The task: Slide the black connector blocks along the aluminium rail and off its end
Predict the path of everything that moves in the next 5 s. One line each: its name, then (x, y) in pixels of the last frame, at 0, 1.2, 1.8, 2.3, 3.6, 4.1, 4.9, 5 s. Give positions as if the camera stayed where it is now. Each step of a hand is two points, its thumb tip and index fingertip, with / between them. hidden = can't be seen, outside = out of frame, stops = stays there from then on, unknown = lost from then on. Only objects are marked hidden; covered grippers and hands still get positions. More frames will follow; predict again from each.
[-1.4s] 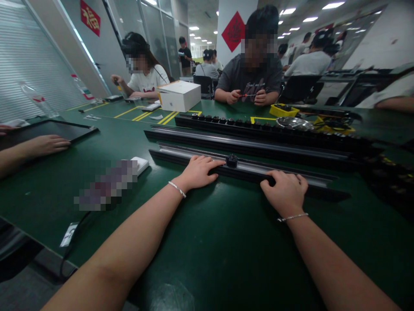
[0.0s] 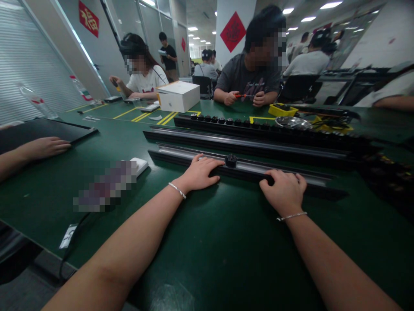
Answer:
small black connector block: (231, 161) (234, 162) (236, 162) (236, 162) (236, 163) (235, 163) (238, 164) (239, 164)
right hand: (265, 180)/(264, 177) (264, 179)/(262, 176) (264, 179)/(263, 176) (267, 179)/(263, 176) (268, 180)/(263, 176) (268, 180)/(262, 176) (262, 180)/(258, 174) (258, 182)/(252, 170)

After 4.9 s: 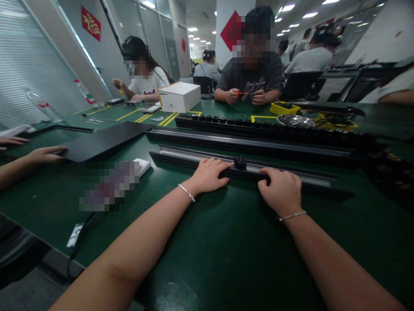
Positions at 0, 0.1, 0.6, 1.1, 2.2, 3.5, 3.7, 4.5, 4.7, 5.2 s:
small black connector block: (240, 163) (241, 163) (240, 163) (243, 164) (247, 164) (250, 165) (250, 164) (253, 166) (255, 166) (257, 166)
right hand: (264, 180)/(260, 173) (260, 181)/(254, 169) (259, 182)/(248, 167) (261, 181)/(251, 168) (263, 180)/(254, 169) (271, 180)/(256, 168) (271, 179)/(257, 168) (273, 178)/(259, 170) (274, 177)/(261, 170) (276, 177)/(263, 172)

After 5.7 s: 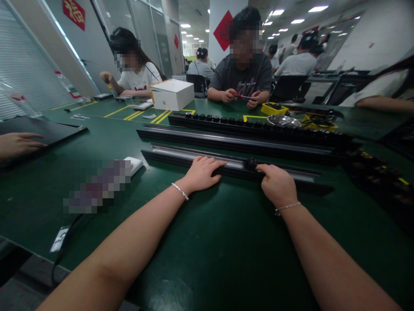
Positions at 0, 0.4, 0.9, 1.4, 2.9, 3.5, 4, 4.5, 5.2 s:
small black connector block: (250, 164) (253, 165) (256, 165) (260, 165) (269, 166) (273, 166) (275, 165) (278, 165) (280, 166)
right hand: (267, 174)/(255, 169) (269, 173)/(259, 170) (270, 173)/(260, 171) (273, 173)/(264, 172) (264, 166)/(265, 166) (267, 168)/(272, 161) (268, 168)/(275, 162) (271, 169)/(276, 162) (271, 167)/(280, 160)

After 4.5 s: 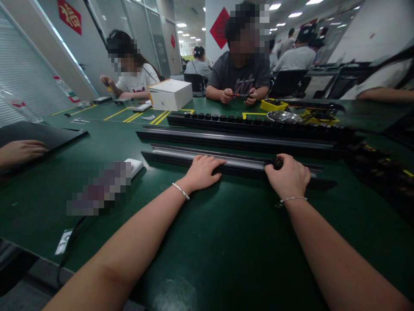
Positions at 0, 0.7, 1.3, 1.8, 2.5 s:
small black connector block: (278, 162) (280, 162) (285, 163) stops
right hand: (271, 165)/(276, 158) (271, 164)/(281, 156) (275, 163)/(284, 151) (276, 163)/(284, 151) (278, 163)/(288, 155)

